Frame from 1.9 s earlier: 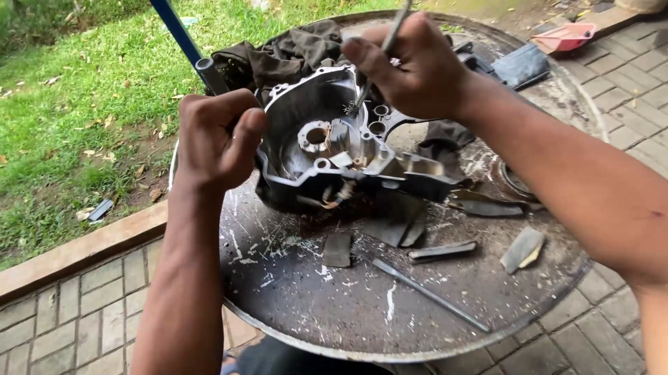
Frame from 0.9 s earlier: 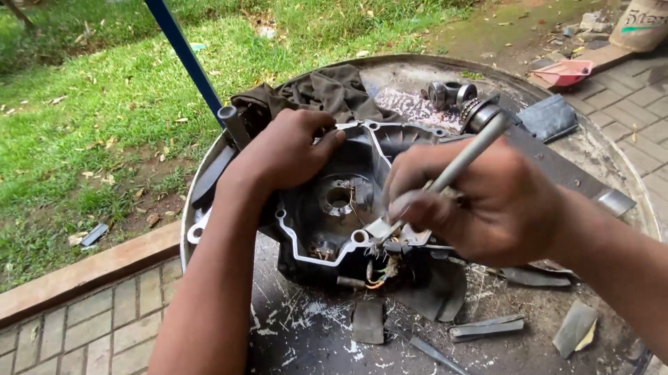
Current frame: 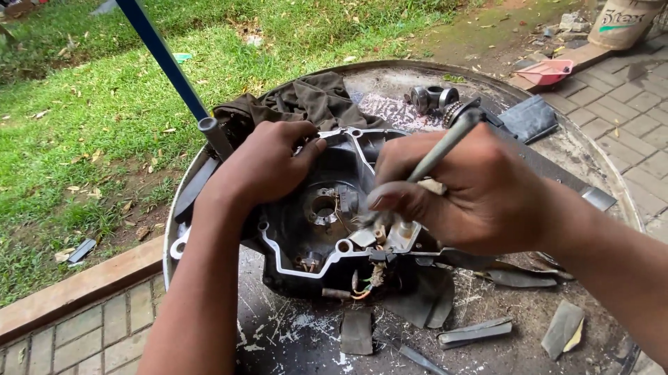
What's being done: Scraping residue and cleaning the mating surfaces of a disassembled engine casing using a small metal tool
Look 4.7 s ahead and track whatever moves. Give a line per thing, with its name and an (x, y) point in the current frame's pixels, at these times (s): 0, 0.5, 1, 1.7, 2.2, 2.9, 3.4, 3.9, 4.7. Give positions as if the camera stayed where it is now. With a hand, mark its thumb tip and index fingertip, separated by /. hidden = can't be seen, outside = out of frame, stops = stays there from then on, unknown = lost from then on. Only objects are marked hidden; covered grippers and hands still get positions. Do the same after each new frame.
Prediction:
small metal brush tool: (421, 169) (415, 149) (424, 121) (426, 126) (428, 140) (441, 126) (462, 121) (464, 101) (471, 106)
left hand: (326, 143)/(322, 144) (327, 152)/(324, 136) (323, 159)/(321, 141) stops
right hand: (378, 205)/(375, 211) (384, 172)/(383, 189) (403, 143)/(383, 130) (401, 152)/(385, 144) (408, 161)/(385, 167) (415, 148)/(398, 163) (427, 148)/(403, 146) (438, 112)/(425, 124) (429, 118)/(416, 129)

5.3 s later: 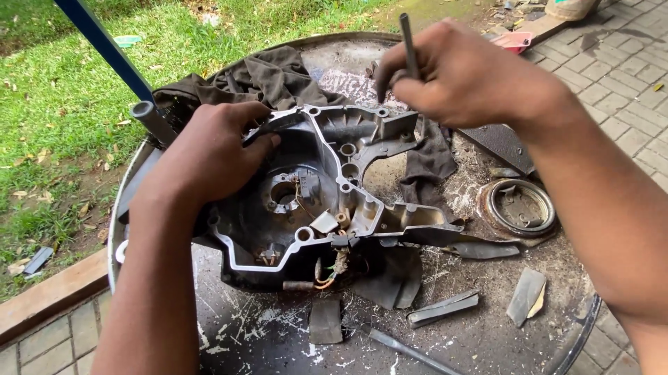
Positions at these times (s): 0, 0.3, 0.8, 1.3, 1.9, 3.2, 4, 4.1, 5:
small metal brush tool: (413, 69) (418, 67) (395, 99) (390, 101) (411, 91) (399, 102) (399, 87) (389, 113) (383, 105)
left hand: (276, 140)/(273, 123) (273, 144)/(274, 129) (274, 143)/(275, 123) (273, 145)/(275, 121) (273, 147)/(270, 110) (273, 148)/(274, 120) (272, 148)/(272, 112) (271, 147)/(271, 112) (274, 147)/(275, 119)
right hand: (391, 91)/(380, 111) (383, 89)/(364, 85) (362, 107)/(352, 111) (356, 106)/(341, 121) (379, 102)/(361, 125) (364, 106)/(339, 127) (359, 90)/(347, 113) (354, 111)/(334, 135) (353, 107)/(334, 136)

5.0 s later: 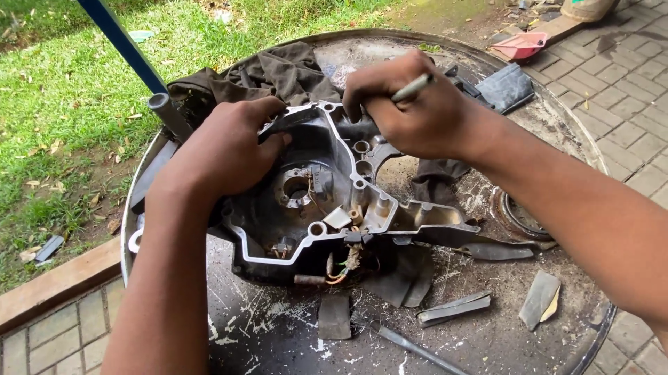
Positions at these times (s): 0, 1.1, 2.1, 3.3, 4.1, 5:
small metal brush tool: (397, 98) (399, 107) (410, 95) (394, 122) (398, 113) (410, 106)
right hand: (366, 100)/(346, 128) (372, 110)/(350, 138) (386, 93)/(417, 113) (358, 124)/(394, 133) (357, 116)/(395, 131) (365, 102)/(401, 121)

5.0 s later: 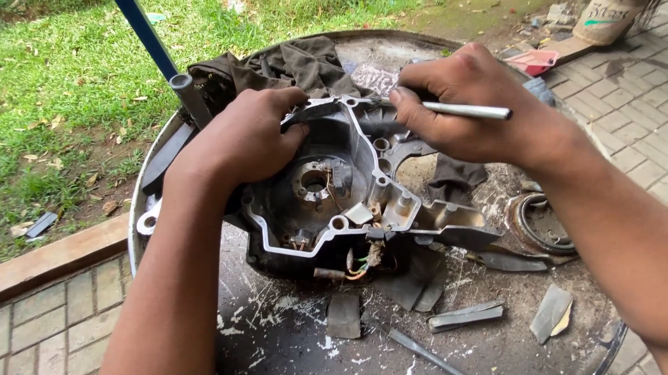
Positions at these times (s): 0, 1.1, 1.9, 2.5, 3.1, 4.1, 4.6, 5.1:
small metal brush tool: (438, 108) (431, 111) (416, 123) (411, 123) (428, 90) (409, 123) (449, 88) (435, 95)
right hand: (393, 100)/(427, 123) (392, 111)/(428, 132) (372, 117)/(388, 140) (379, 121)/(396, 138) (387, 69)/(392, 88) (367, 111)/(388, 127) (397, 62)/(418, 93) (384, 80)/(397, 101)

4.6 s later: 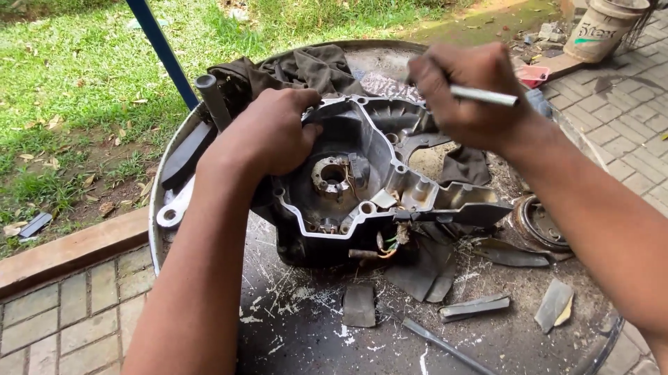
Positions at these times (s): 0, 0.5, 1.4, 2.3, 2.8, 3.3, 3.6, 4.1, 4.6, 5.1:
black and silver engine casing: (359, 183) (359, 183) (360, 183) (360, 182) (360, 181) (360, 182) (359, 181) (350, 193) (347, 195) (343, 194)
small metal brush tool: (459, 92) (445, 99) (444, 99) (452, 100) (452, 94) (457, 102) (471, 84) (391, 149) (375, 150) (361, 151)
left hand: (318, 128)/(321, 97) (318, 126)/(322, 94) (319, 128)/(321, 94) (316, 127)/(324, 92) (319, 128)/(325, 96) (307, 130)/(317, 98) (313, 127)/(321, 125) (320, 111)/(309, 122) (337, 105)/(316, 141) (333, 112)/(327, 133)
right hand: (412, 67)/(429, 96) (399, 83)/(409, 103) (390, 115)/(390, 106) (391, 103)/(394, 94) (394, 101)/(393, 96) (398, 110)/(410, 134) (426, 92)/(425, 122) (383, 163)/(366, 144) (334, 188)/(338, 178) (334, 159)/(349, 168)

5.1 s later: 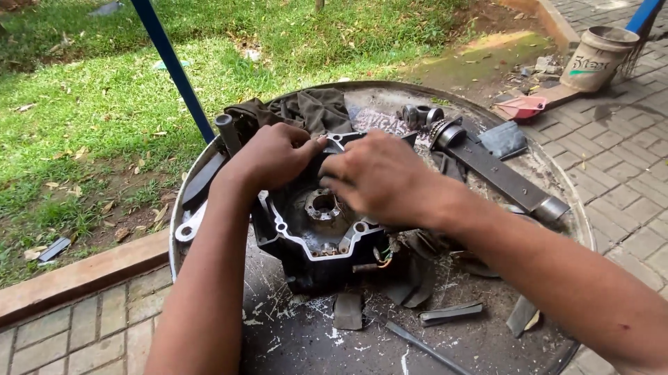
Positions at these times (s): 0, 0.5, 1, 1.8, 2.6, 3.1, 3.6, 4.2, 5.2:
small metal brush tool: (350, 177) (339, 185) (353, 170) (342, 191) (348, 168) (348, 161) (341, 165) stops
left hand: (327, 146)/(323, 163) (324, 147)/(321, 159) (324, 149)/(322, 160) (323, 147)/(321, 158) (325, 148)/(322, 159) (324, 147)/(323, 161) (316, 139)/(322, 153) (315, 136)/(319, 149) (311, 137)/(319, 147)
right hand: (326, 184)/(340, 192) (323, 187)/(333, 200) (331, 178)/(337, 191) (316, 193)/(327, 208) (321, 176)/(328, 192) (325, 164)/(322, 179) (320, 173)/(318, 185) (315, 180)/(316, 187) (311, 169)/(310, 181)

